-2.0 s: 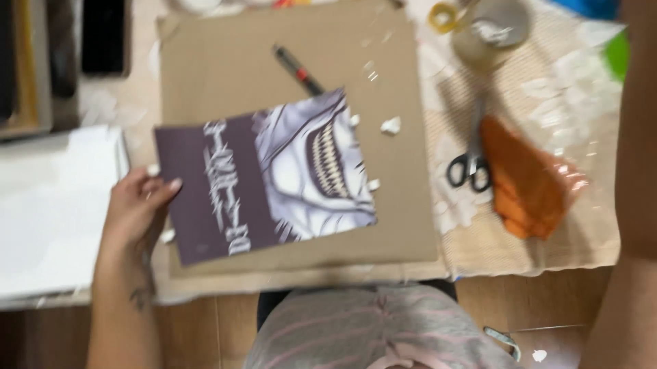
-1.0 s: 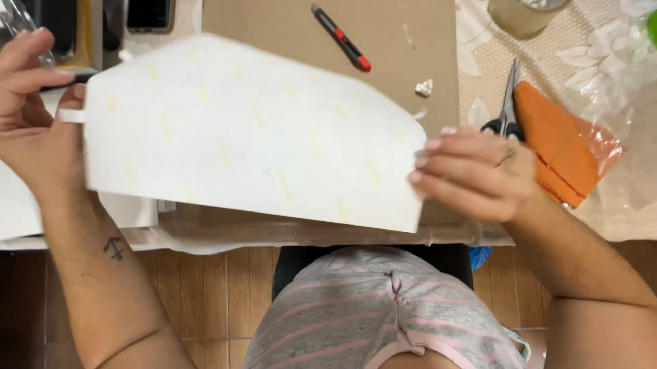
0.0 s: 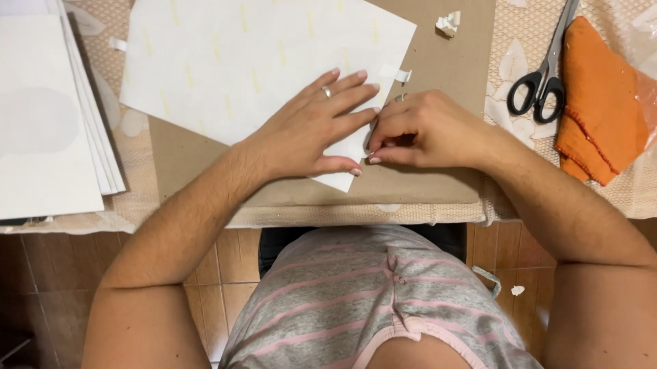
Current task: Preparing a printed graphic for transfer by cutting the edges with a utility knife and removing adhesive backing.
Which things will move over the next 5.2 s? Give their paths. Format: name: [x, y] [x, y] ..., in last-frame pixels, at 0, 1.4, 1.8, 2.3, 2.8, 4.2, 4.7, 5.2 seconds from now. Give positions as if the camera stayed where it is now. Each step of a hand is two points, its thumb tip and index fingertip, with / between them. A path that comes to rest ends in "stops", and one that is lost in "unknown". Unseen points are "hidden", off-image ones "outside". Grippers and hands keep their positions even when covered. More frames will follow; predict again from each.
small white tape strip: [368, 159] [356, 146] hidden hidden hidden hidden hidden outside
left hand: [361, 175]/[375, 111] [362, 176]/[380, 110] [363, 181]/[382, 106] [363, 179]/[383, 103] [363, 180]/[383, 97] [363, 181]/[382, 110] [364, 184]/[383, 93] [364, 174]/[380, 89]
right hand: [371, 164]/[371, 155] [355, 141]/[359, 137] [347, 150]/[347, 145] [343, 155]/[343, 143] [342, 155]/[338, 141] [343, 139]/[343, 136] [341, 145]/[345, 137] [471, 6]/[477, 4]

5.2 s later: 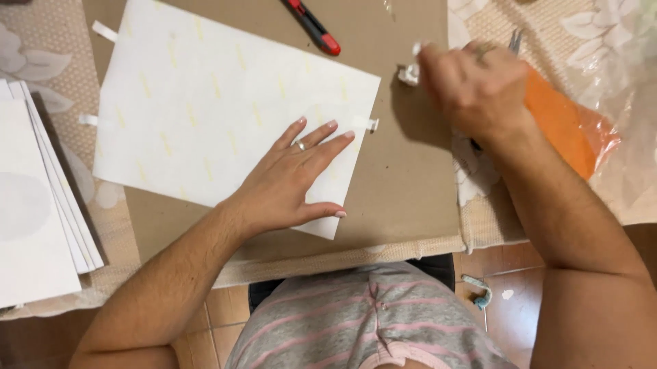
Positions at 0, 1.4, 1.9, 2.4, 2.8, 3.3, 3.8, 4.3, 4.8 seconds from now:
small white tape strip: [372, 125] [372, 126] [360, 122] [361, 116] [356, 121] [355, 119] [354, 117] [353, 115] hidden
left hand: [346, 217]/[351, 138] [374, 159]/[382, 69] [372, 161]/[375, 53] [372, 161]/[378, 54] [372, 162]/[379, 52] [372, 162]/[377, 52] [371, 164]/[372, 46] [373, 145]/[364, 33] [370, 154]/[366, 37]
right hand: [423, 62]/[428, 59] [377, 122]/[375, 118] [361, 120]/[357, 111] [363, 113]/[362, 106] [353, 116]/[353, 109] [352, 106]/[348, 108] [350, 110]/[342, 106] [352, 100]/[353, 101] [353, 101]/[348, 107]

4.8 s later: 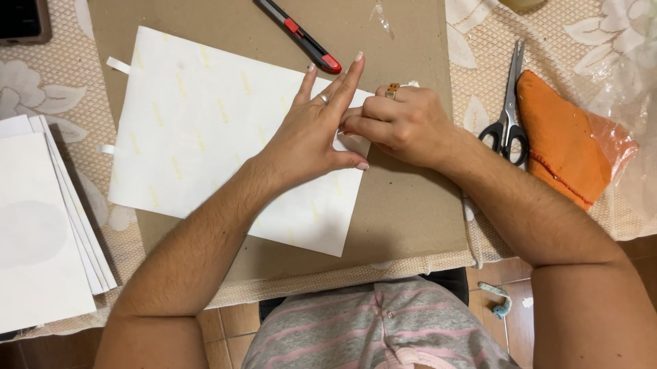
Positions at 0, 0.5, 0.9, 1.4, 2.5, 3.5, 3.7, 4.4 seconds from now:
Death Note printed sheet: [240, 141] [240, 141] [240, 141] [240, 141] [240, 141] [243, 157] [232, 158] [219, 208]
small white tape strip: [108, 150] [108, 150] [108, 150] [108, 150] [108, 150] [97, 156] [145, 139] [294, 85]
small white tape strip: [118, 66] [118, 66] [118, 66] [118, 66] [118, 66] [105, 84] [92, 74] [351, 209]
left hand: [372, 171]/[363, 59] [371, 173]/[368, 64] [371, 174]/[368, 63] [370, 176]/[366, 63] [351, 112]/[324, 45] [104, 224]/[121, 211] [118, 188]/[115, 183] [190, 112]/[190, 100]
right hand: [352, 121]/[348, 126] [350, 116]/[348, 123] [353, 111]/[344, 118] [358, 105]/[348, 116] [373, 133]/[380, 94] [359, 178]/[358, 128] [362, 173]/[359, 120] [432, 130]/[370, 110]

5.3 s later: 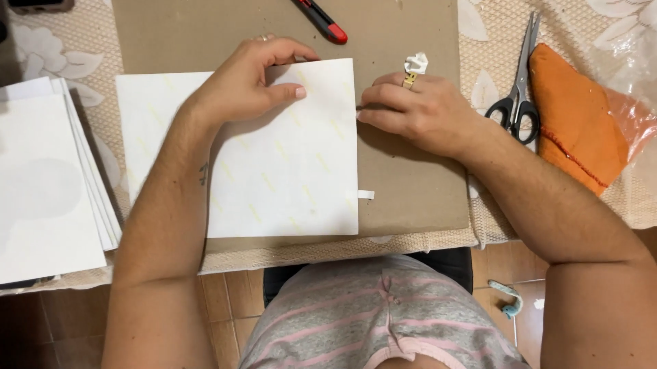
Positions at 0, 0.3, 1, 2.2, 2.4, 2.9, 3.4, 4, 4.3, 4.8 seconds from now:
small white tape strip: [359, 111] [359, 117] [354, 115] hidden hidden hidden hidden hidden hidden [381, 29]
left hand: [302, 94]/[316, 62] [356, 132]/[346, 83] [364, 136]/[356, 76] [365, 136]/[349, 82] [365, 136]/[349, 91] [364, 134]/[346, 74] [363, 135]/[344, 86] [364, 134]/[343, 92] [364, 132]/[346, 92] [364, 138]/[355, 75]
right hand: [373, 110]/[360, 111] [369, 116]/[363, 114] [364, 116]/[356, 111] [337, 105]/[341, 110] [331, 116]/[337, 110] [327, 112]/[326, 105] [333, 109]/[345, 114] [331, 108]/[339, 110] [331, 108]/[339, 111] [404, 38]/[397, 26]

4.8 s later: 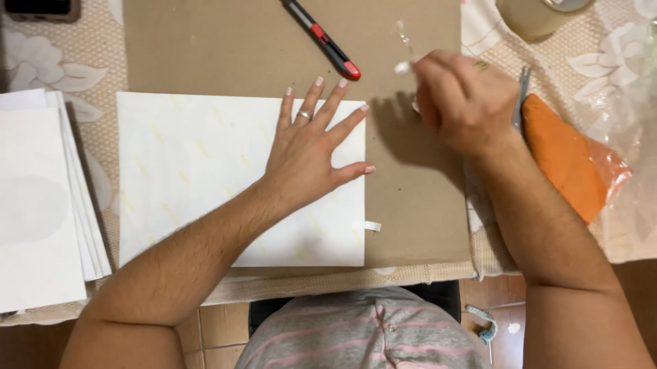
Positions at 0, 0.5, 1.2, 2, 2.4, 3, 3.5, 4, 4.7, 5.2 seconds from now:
small white tape strip: [372, 227] [372, 227] [374, 225] [356, 223] [359, 222] [347, 219] hidden hidden [354, 212] [435, 91]
left hand: [373, 166]/[366, 105] [373, 163]/[366, 102] [366, 235]/[377, 184] [375, 242]/[370, 184] [371, 236]/[373, 182] [374, 238]/[368, 185] [374, 239]/[367, 178] [373, 239]/[367, 174] [374, 238]/[366, 166] [342, 202]/[350, 164]
right hand: [424, 77]/[417, 66] [429, 115]/[417, 107] [381, 232]/[372, 224] [348, 223]/[351, 215] [354, 219]/[356, 210] [345, 218]/[351, 206] [340, 209]/[355, 207] [348, 201]/[354, 206] [356, 207]/[359, 197] [449, 92]/[442, 91]

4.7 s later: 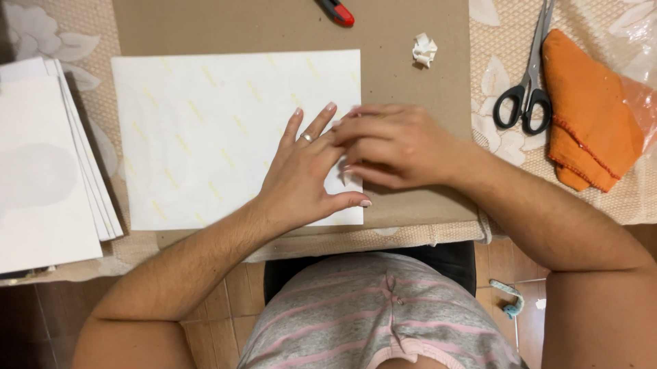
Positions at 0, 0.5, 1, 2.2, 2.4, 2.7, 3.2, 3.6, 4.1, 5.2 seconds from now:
Death Note printed sheet: [241, 140] [241, 140] [241, 140] [298, 93] [314, 40] outside outside outside [340, 2] [298, 30]
small white tape strip: [346, 172] [430, 38] [427, 54] hidden hidden hidden hidden hidden hidden hidden
left hand: [370, 200]/[360, 127] [334, 163]/[339, 123] [344, 230]/[349, 197] [245, 71]/[244, 11] [187, 53]/outside outside [164, 18]/[196, 4] [228, 37]/[225, 34] [232, 29]/[224, 30] [296, 92]/[305, 67]
right hand: [347, 167]/[350, 157] [444, 37]/[437, 36] [426, 92]/[425, 73] [419, 130]/[413, 118] [473, 72]/[458, 71] [521, 1]/outside [498, 9]/outside [463, 33]/[469, 13] [466, 35]/[470, 13] [376, 153]/[362, 134]

